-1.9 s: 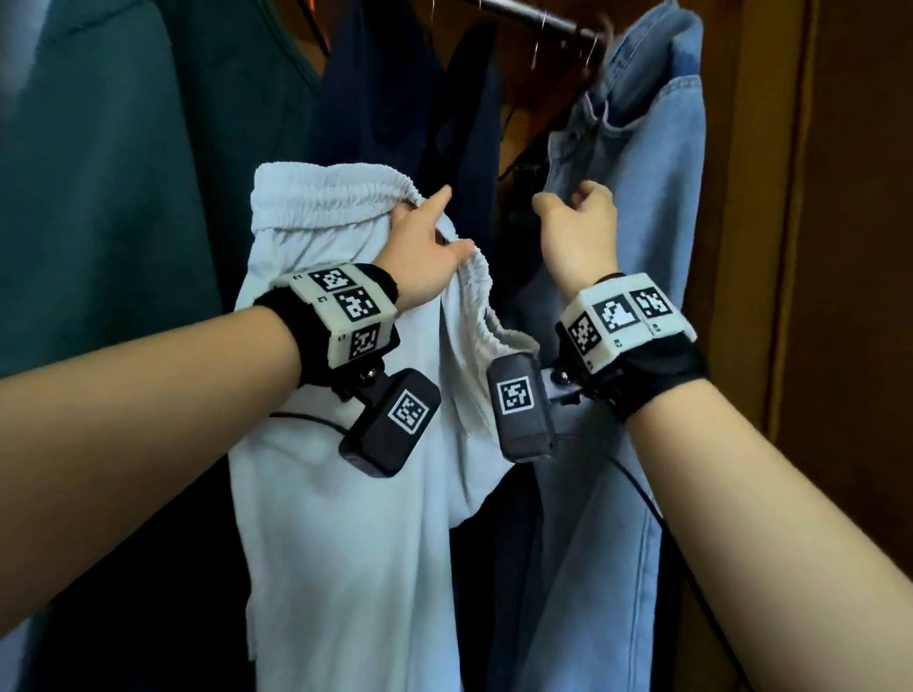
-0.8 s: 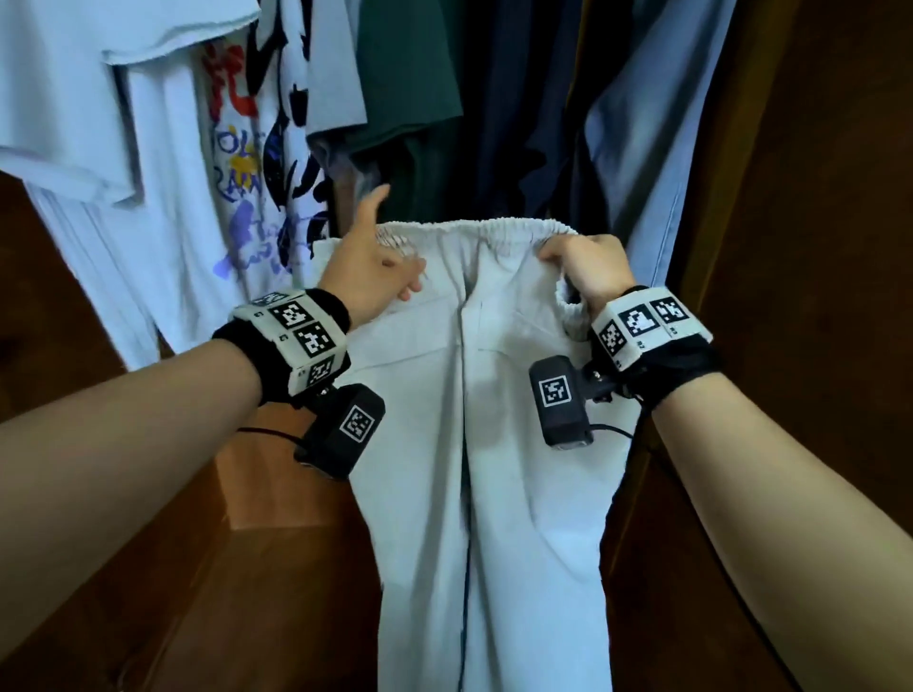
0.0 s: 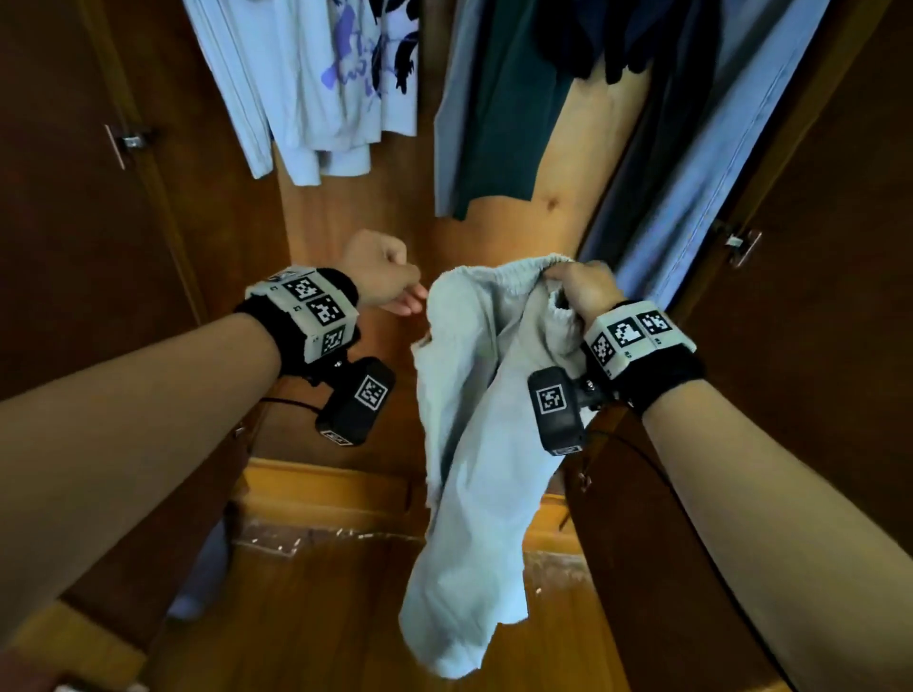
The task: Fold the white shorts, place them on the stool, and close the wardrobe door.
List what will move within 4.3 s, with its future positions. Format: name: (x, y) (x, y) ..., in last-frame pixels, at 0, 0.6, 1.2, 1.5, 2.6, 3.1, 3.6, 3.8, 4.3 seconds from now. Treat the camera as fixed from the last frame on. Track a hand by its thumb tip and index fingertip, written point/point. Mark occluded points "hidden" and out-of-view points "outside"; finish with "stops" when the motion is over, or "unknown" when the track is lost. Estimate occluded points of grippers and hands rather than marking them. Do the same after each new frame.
white trousers with elastic waistband: (482, 435) (425, 537) outside outside hidden hidden hidden hidden hidden
left hand: (413, 279)/(399, 278) (396, 480)/(370, 456) (136, 592)/(174, 584) outside unknown
right hand: (544, 264)/(547, 278) (419, 368)/(431, 373) (185, 514)/(204, 504) outside unknown

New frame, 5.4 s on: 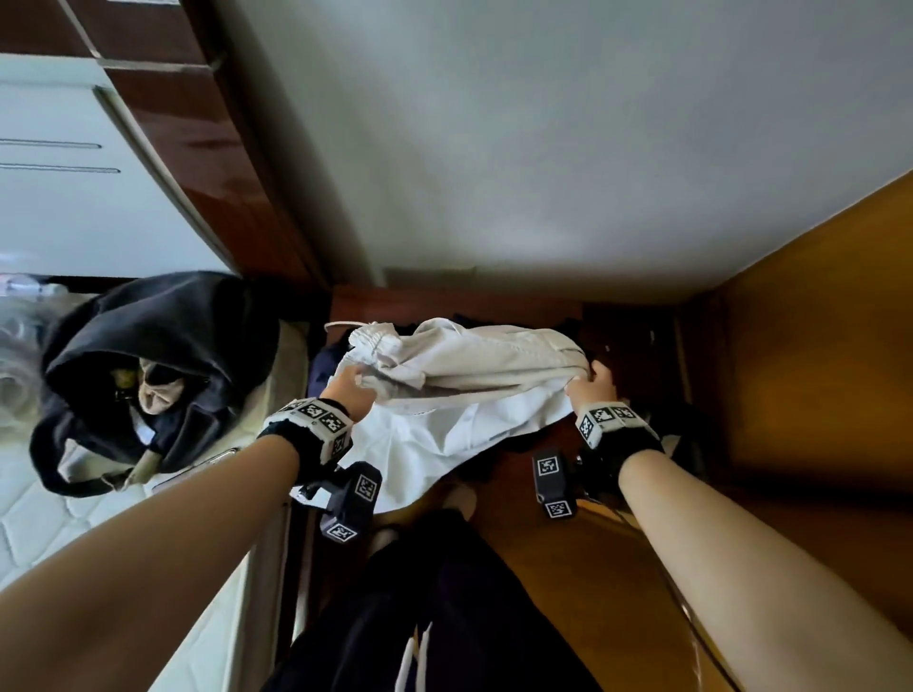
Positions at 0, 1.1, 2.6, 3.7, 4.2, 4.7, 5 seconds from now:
white trousers with elastic waistband: (449, 392) (392, 605) hidden hidden hidden hidden hidden
wooden wardrobe door: (813, 492) outside hidden outside stops
left hand: (368, 394)/(363, 373) outside outside outside unknown
right hand: (580, 384)/(592, 364) outside unknown

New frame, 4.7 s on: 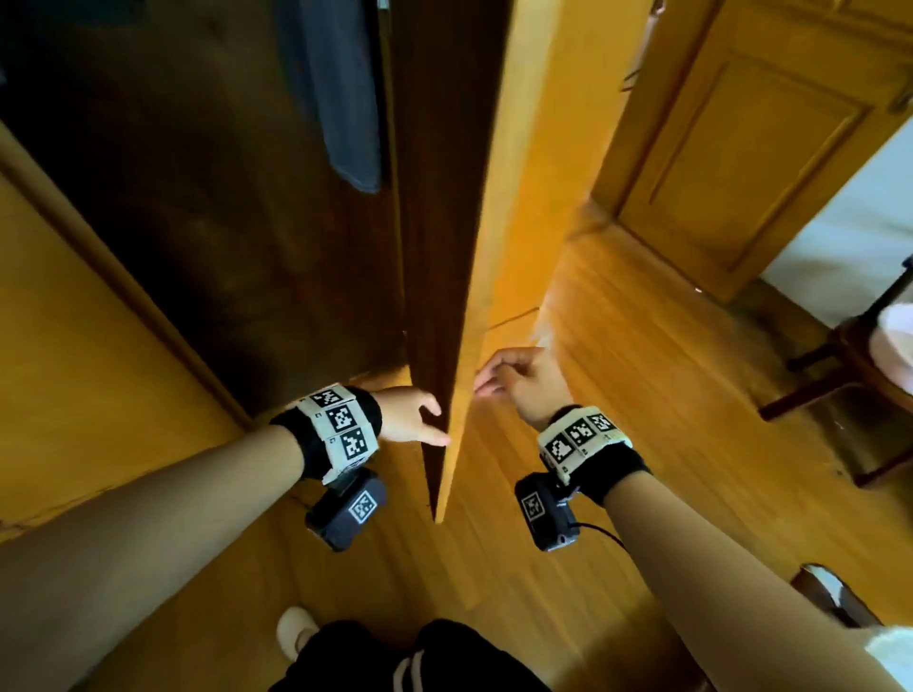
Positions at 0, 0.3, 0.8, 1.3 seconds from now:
wooden wardrobe door: (478, 207) (304, 161) (211, 58) (201, 31)
left hand: (455, 438)/(444, 414) (317, 391)/(297, 382) (116, 271)/(107, 281) (85, 226)/(65, 202)
right hand: (510, 373)/(485, 384) (350, 358)/(311, 352) (205, 284)/(200, 262) (151, 230)/(154, 204)

